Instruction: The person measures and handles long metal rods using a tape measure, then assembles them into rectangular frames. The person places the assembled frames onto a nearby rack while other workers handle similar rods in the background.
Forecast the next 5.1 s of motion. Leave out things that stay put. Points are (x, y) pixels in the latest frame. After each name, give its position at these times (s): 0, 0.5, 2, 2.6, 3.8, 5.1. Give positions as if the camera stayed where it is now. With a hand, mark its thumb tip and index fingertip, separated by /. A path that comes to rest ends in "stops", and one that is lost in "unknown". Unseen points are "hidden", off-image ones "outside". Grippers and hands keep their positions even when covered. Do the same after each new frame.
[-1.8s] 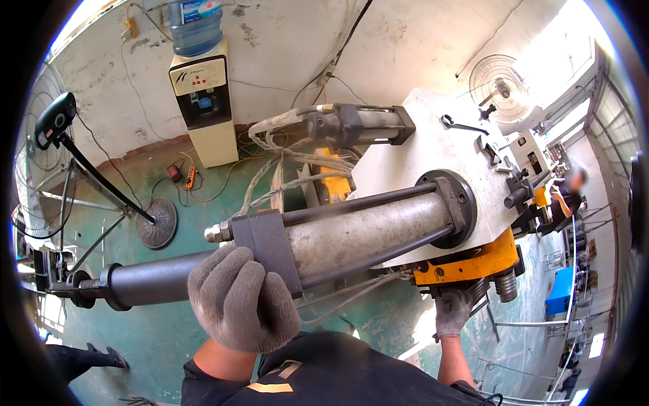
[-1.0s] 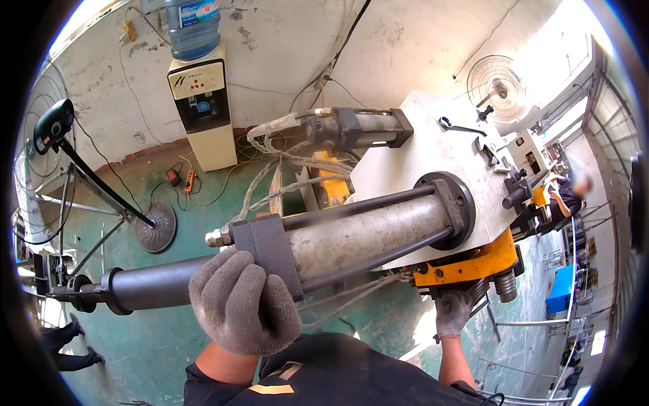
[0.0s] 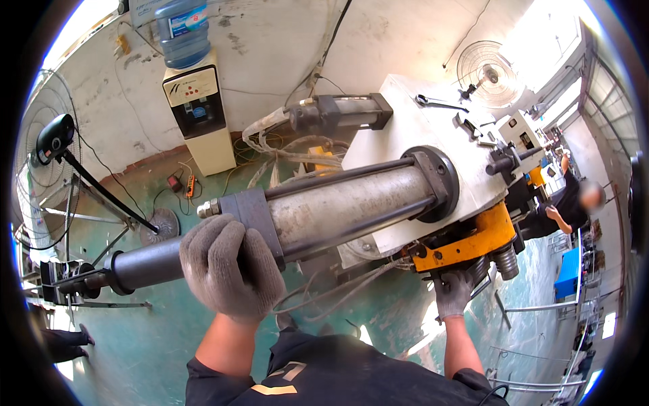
left hand: (242, 233)/(240, 228) (265, 321)/(263, 327) outside outside outside outside

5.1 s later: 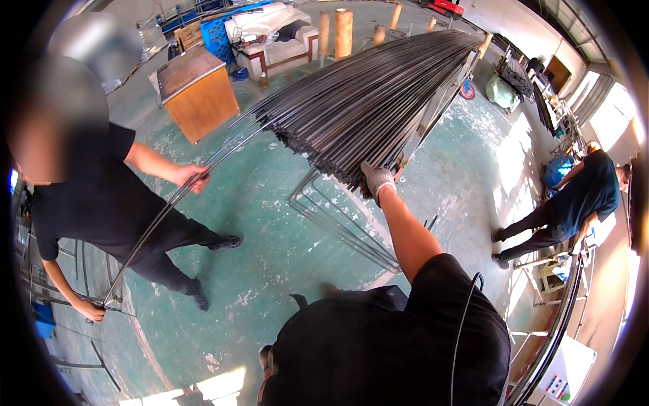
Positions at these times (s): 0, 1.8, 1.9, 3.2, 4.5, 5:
left hand: (271, 344)/(272, 345) (318, 343)/(320, 349) (321, 343)/(323, 348) (429, 338)/(427, 338) (477, 317)/(474, 316) (472, 330)/(469, 329)
right hand: (362, 164)/(362, 176) (305, 249)/(315, 255) (304, 253)/(316, 258) (414, 322)/(405, 317) (472, 324)/(462, 323) (472, 336)/(462, 335)

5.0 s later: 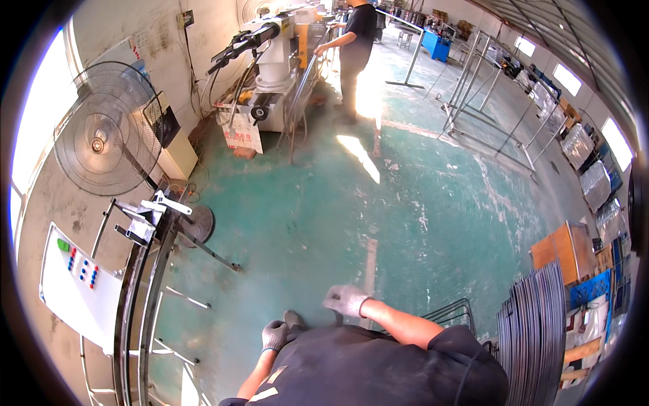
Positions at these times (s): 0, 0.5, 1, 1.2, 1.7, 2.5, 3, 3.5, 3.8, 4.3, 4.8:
left hand: (284, 325)/(286, 325) (256, 304)/(259, 304) (261, 285)/(263, 286) (269, 268)/(271, 270) (285, 248)/(285, 251) (266, 226)/(268, 229) (271, 224)/(273, 226) (273, 218)/(275, 220) stops
right hand: (326, 303)/(331, 300) (302, 288)/(310, 285) (306, 260)/(312, 260) (314, 236)/(319, 237) (317, 225)/(322, 226) (301, 212)/(308, 215) (306, 205)/(311, 209) (307, 201)/(313, 204) stops

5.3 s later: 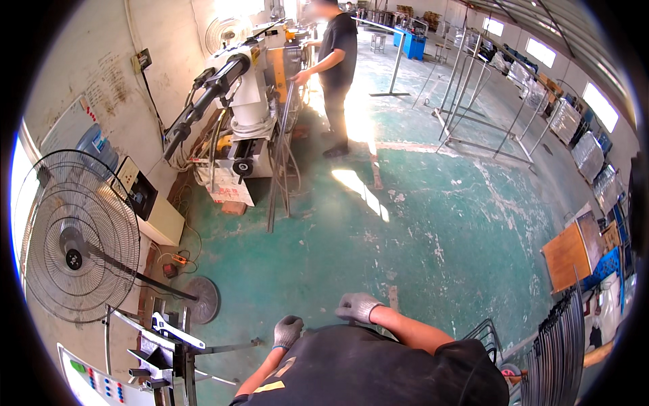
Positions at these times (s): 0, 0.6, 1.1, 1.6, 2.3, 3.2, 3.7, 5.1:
pair of long metal rods: (289, 101) (289, 101) (289, 101) (289, 101) (289, 101) (273, 142) (276, 134) (282, 118)
black hex key: (352, 322) (349, 321) (349, 320) (350, 321) (348, 320) (364, 323) stops
left hand: (299, 321)/(302, 322) (297, 321)/(299, 321) (297, 319)/(299, 319) (297, 320)/(299, 320) (281, 305)/(284, 305) (264, 228)/(257, 226) (264, 229)/(256, 225) (268, 228)/(262, 228)
right hand: (336, 310)/(344, 309) (335, 309)/(342, 308) (334, 310)/(341, 308) (335, 310)/(342, 309) (333, 311)/(340, 312) (350, 308)/(358, 308) (361, 310)/(368, 311) (362, 308)/(367, 309)

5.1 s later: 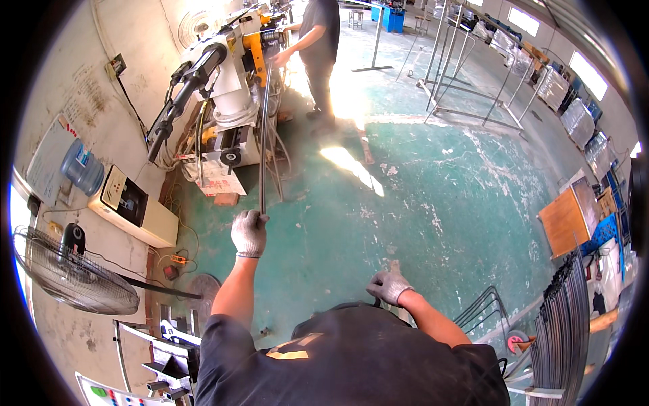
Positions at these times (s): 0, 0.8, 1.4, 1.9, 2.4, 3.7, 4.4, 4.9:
pair of long metal rods: (267, 101) (266, 88) stops
black hex key: (377, 301) (370, 303) (364, 308) (368, 306) (369, 307) (365, 302) stops
left hand: (264, 217)/(258, 217) (286, 300)/(279, 300) (287, 316)/(287, 317) (298, 331)/(296, 331) stops
right hand: (369, 288)/(374, 287) (363, 289)/(366, 290) (353, 298)/(359, 296) (357, 296)/(364, 296) (357, 295)/(362, 294) (352, 294)/(358, 291) (354, 289)/(361, 291) (357, 289)/(365, 292)

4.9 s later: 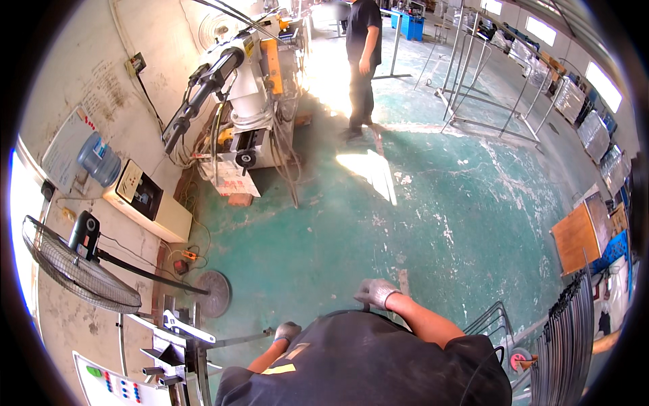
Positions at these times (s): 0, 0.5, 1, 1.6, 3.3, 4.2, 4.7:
black hex key: (366, 307) (380, 301) (392, 283) (389, 212) hidden hidden hidden
left hand: (299, 328)/(297, 328) (308, 322)/(306, 322) (323, 295)/(319, 297) (326, 231)/(325, 232) (363, 146)/(362, 150) (345, 139)/(344, 144) (355, 137)/(353, 142)
right hand: (357, 295)/(365, 299) (373, 290)/(380, 292) (379, 275)/(383, 275) (385, 212)/(389, 214) (390, 146)/(393, 153) (377, 144)/(377, 147) (380, 132)/(381, 134)

